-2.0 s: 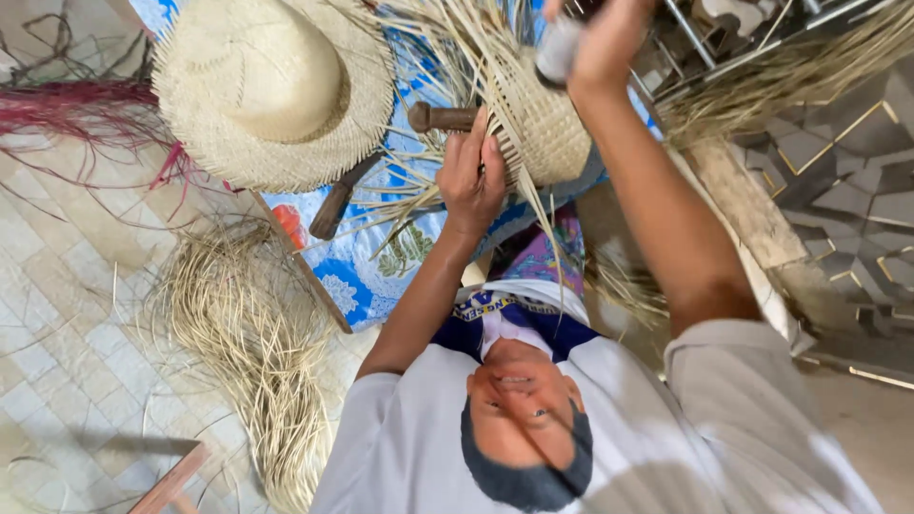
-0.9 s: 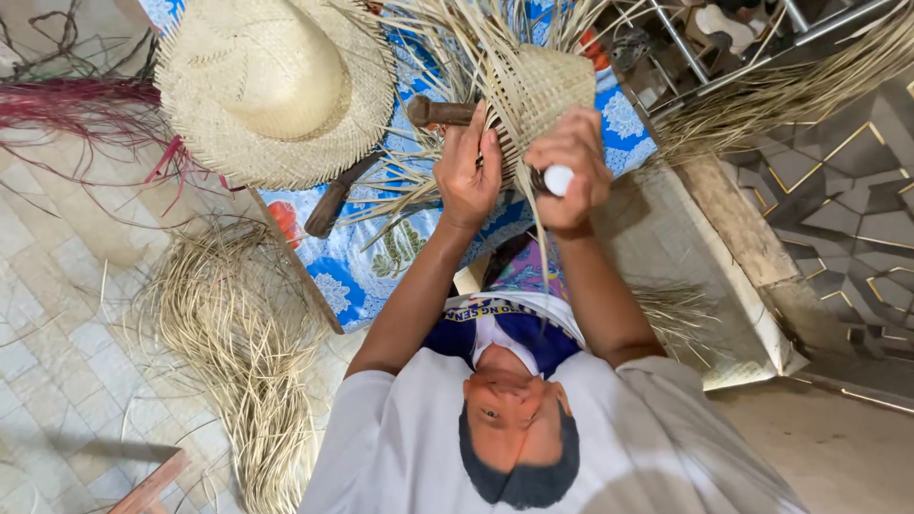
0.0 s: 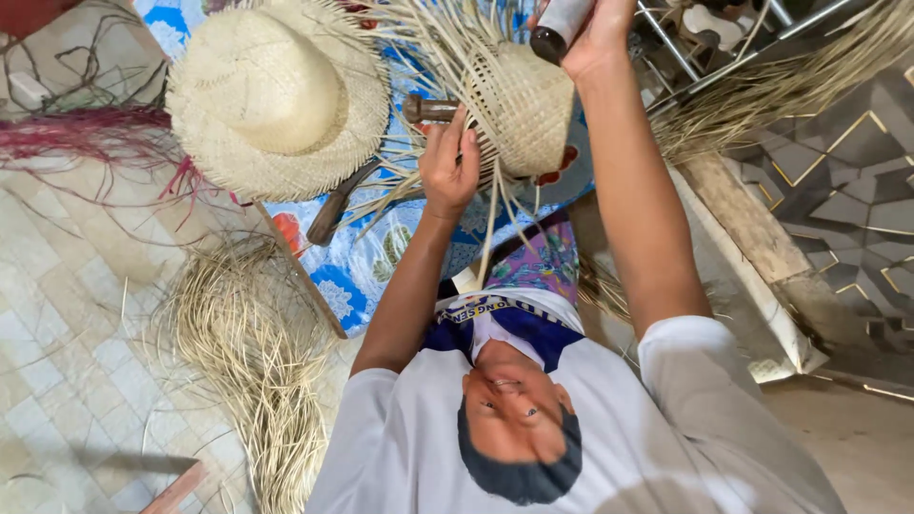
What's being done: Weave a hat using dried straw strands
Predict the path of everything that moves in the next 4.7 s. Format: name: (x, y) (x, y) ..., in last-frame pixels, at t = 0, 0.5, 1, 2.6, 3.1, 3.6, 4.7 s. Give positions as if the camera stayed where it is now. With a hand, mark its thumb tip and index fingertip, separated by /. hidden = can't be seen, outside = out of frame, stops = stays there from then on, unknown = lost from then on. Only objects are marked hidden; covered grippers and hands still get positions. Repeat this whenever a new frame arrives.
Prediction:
brown bottle with white cap: (561, 24) (523, 36) hidden (586, 115) stops
partly woven straw hat on wooden form: (514, 109) (515, 118) (516, 115) (500, 134) (511, 126) (517, 135) (534, 136)
left hand: (471, 135)/(462, 108) (468, 141)/(458, 117) (465, 143)/(457, 118) (451, 149)/(457, 146) (421, 207)/(412, 183) (446, 177)/(441, 166) (441, 134)/(448, 115)

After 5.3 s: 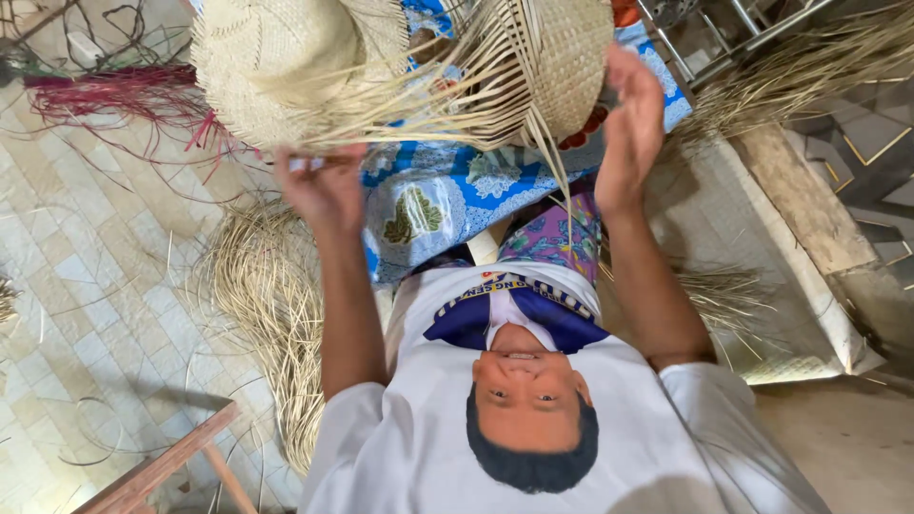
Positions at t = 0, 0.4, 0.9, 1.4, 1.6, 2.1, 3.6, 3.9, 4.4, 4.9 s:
partly woven straw hat on wooden form: (548, 69) (548, 69) (549, 60) (545, 71) (538, 73) (529, 104) (537, 92) stops
left hand: (282, 146)/(308, 144) (277, 205)/(237, 186) (484, 80)/(482, 37) (473, 105)/(481, 65) (465, 111)/(472, 86) (411, 155)/(426, 148) (463, 199)/(471, 215) (340, 123)/(362, 113) (277, 176)/(231, 166) (508, 144)/(512, 133)
right hand: (616, 111)/(622, 57) (552, 224)/(600, 135) (615, 42)/outside (610, 38)/(591, 2) (605, 27)/(577, 15) (598, 61)/(580, 33) (655, 173)/(675, 138) (628, 215)/(638, 187) (610, 167)/(613, 161) (555, 150)/(556, 144)

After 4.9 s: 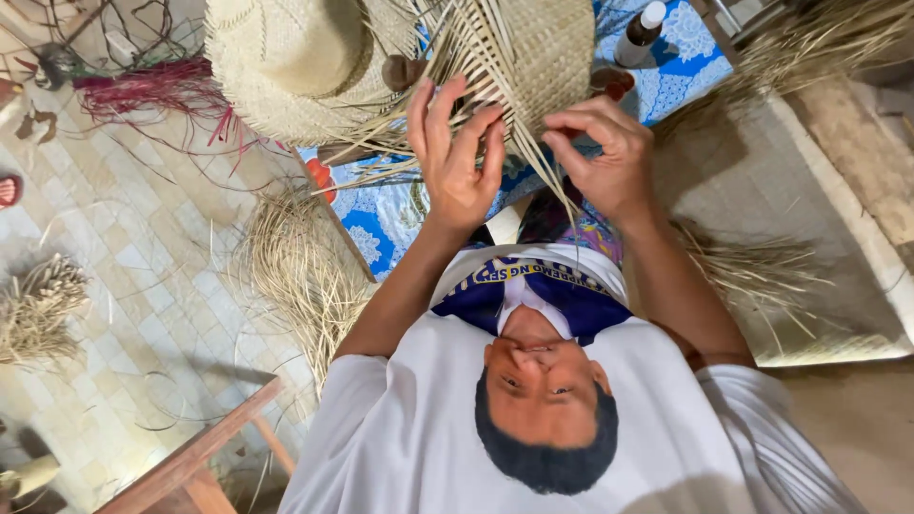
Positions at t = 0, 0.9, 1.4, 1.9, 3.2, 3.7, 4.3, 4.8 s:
left hand: (494, 123)/(498, 111) (489, 102)/(456, 46) (487, 107)/(459, 59) (481, 109)/(458, 45) (494, 112)/(494, 83) (500, 123)/(506, 116) (487, 127)/(467, 133) (462, 158)/(463, 162)
right hand: (547, 126)/(546, 120) (547, 89)/(557, 62) (528, 87)/(537, 70) (522, 89)/(535, 75) (520, 130)/(536, 93) (514, 119)/(514, 114) (512, 117)/(522, 116) (502, 106)/(487, 119)

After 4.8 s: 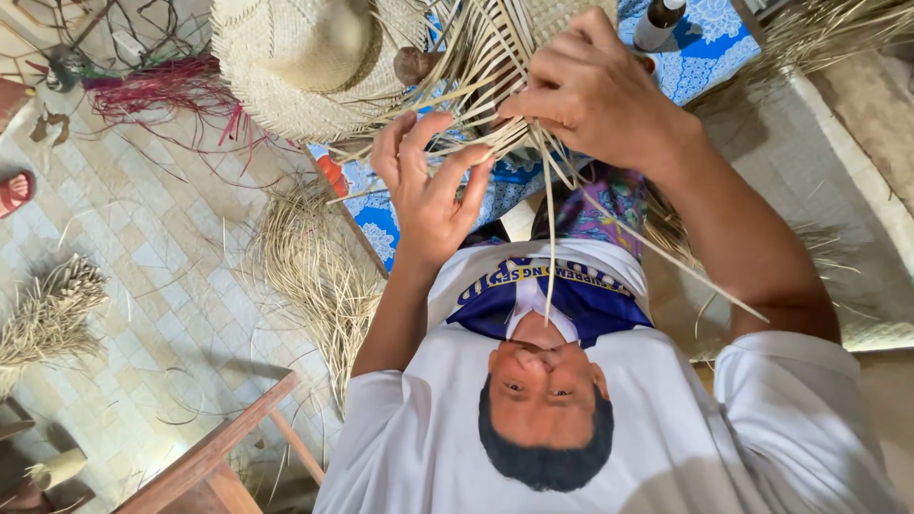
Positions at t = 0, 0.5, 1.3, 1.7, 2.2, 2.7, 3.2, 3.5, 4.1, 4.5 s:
partly woven straw hat on wooden form: (537, 46) (534, 50) (553, 57) (554, 46) (523, 40) (537, 51) (538, 48) (543, 78) (542, 69) (535, 46)
left hand: (483, 153)/(484, 157) (268, 256)/(346, 264) (520, 106)/(509, 103) (507, 122)/(523, 107) (498, 129)/(516, 108) (520, 122)/(512, 114) (515, 120)/(523, 105) (510, 129)/(524, 102) (519, 119)/(523, 104) (511, 126)/(530, 93)
right hand: (522, 97)/(508, 112) (519, 134)/(567, 106) (502, 196)/(489, 204) (549, 114)/(546, 101) (490, 87)/(499, 54) (531, 131)/(528, 120) (532, 99)/(525, 99) (488, 66)/(502, 69) (460, 2)/(508, 19) (551, 153)/(561, 154)

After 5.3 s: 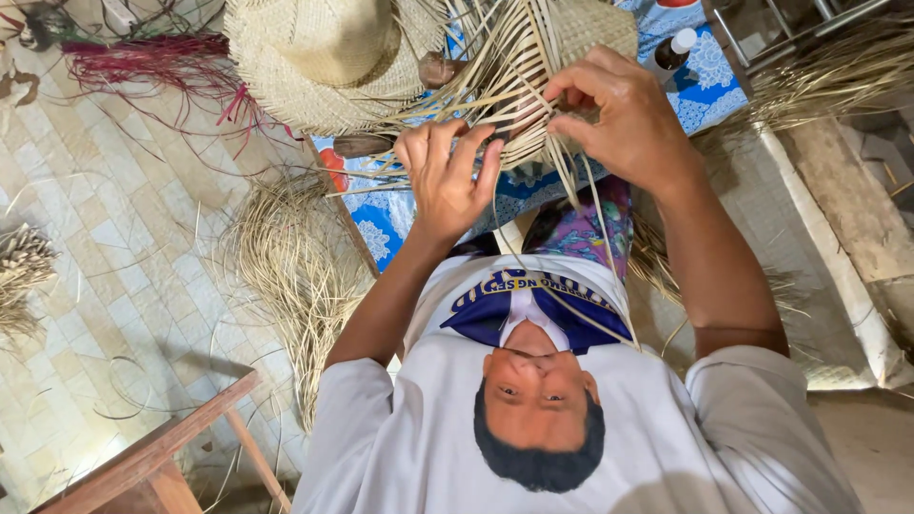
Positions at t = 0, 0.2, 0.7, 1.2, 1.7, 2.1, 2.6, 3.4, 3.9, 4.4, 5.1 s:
partly woven straw hat on wooden form: (566, 60) (568, 59) (582, 58) (567, 66) (590, 79) (578, 69) (581, 63) (562, 63) (554, 81) (569, 66) (574, 80)
left hand: (496, 143)/(491, 132) (494, 135)/(492, 128) (324, 308)/(350, 300) (579, 304)/(615, 278) (449, 269)/(431, 241) (523, 149)/(548, 119) (530, 134)/(547, 110) (520, 127)/(545, 113) (520, 127)/(542, 108) (531, 132)/(543, 105) (543, 141)/(550, 106)
right hand: (552, 123)/(552, 100) (555, 120)/(547, 99) (554, 121)/(536, 111) (543, 96)/(576, 121) (444, 302)/(443, 294) (583, 117)/(588, 110) (560, 111)/(554, 102) (533, 96)/(538, 89) (495, 66)/(506, 43) (547, 159)/(548, 145) (584, 123)/(547, 85)

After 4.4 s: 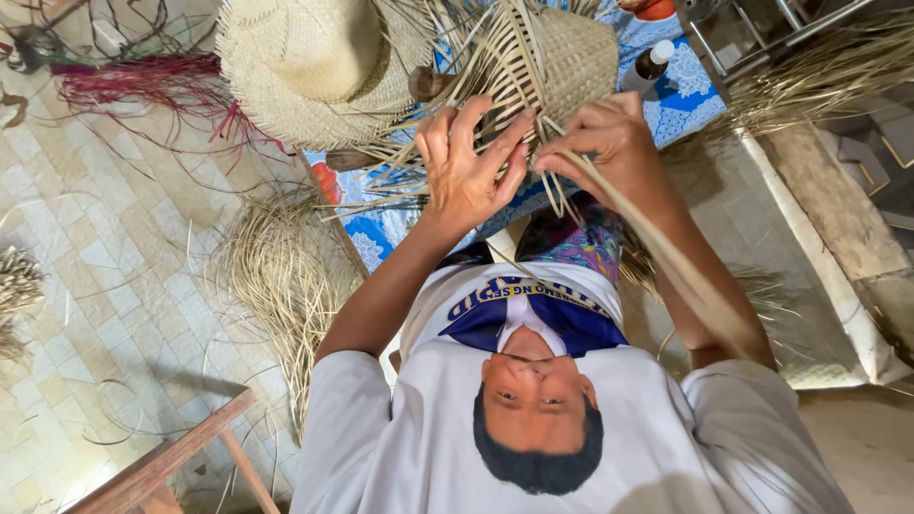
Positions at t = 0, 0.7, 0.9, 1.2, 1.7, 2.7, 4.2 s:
left hand: (520, 141)/(530, 115) (532, 149)/(537, 116) (532, 147)/(539, 118) (531, 145)/(537, 116) (526, 147)/(535, 118) (498, 147)/(478, 151) (496, 135)/(529, 116)
right hand: (536, 167)/(537, 153) (571, 131)/(533, 96) (549, 49)/(535, 37) (511, 37)/(522, 46) (581, 153)/(576, 141) (536, 123)/(521, 108) (467, 236)/(456, 234)

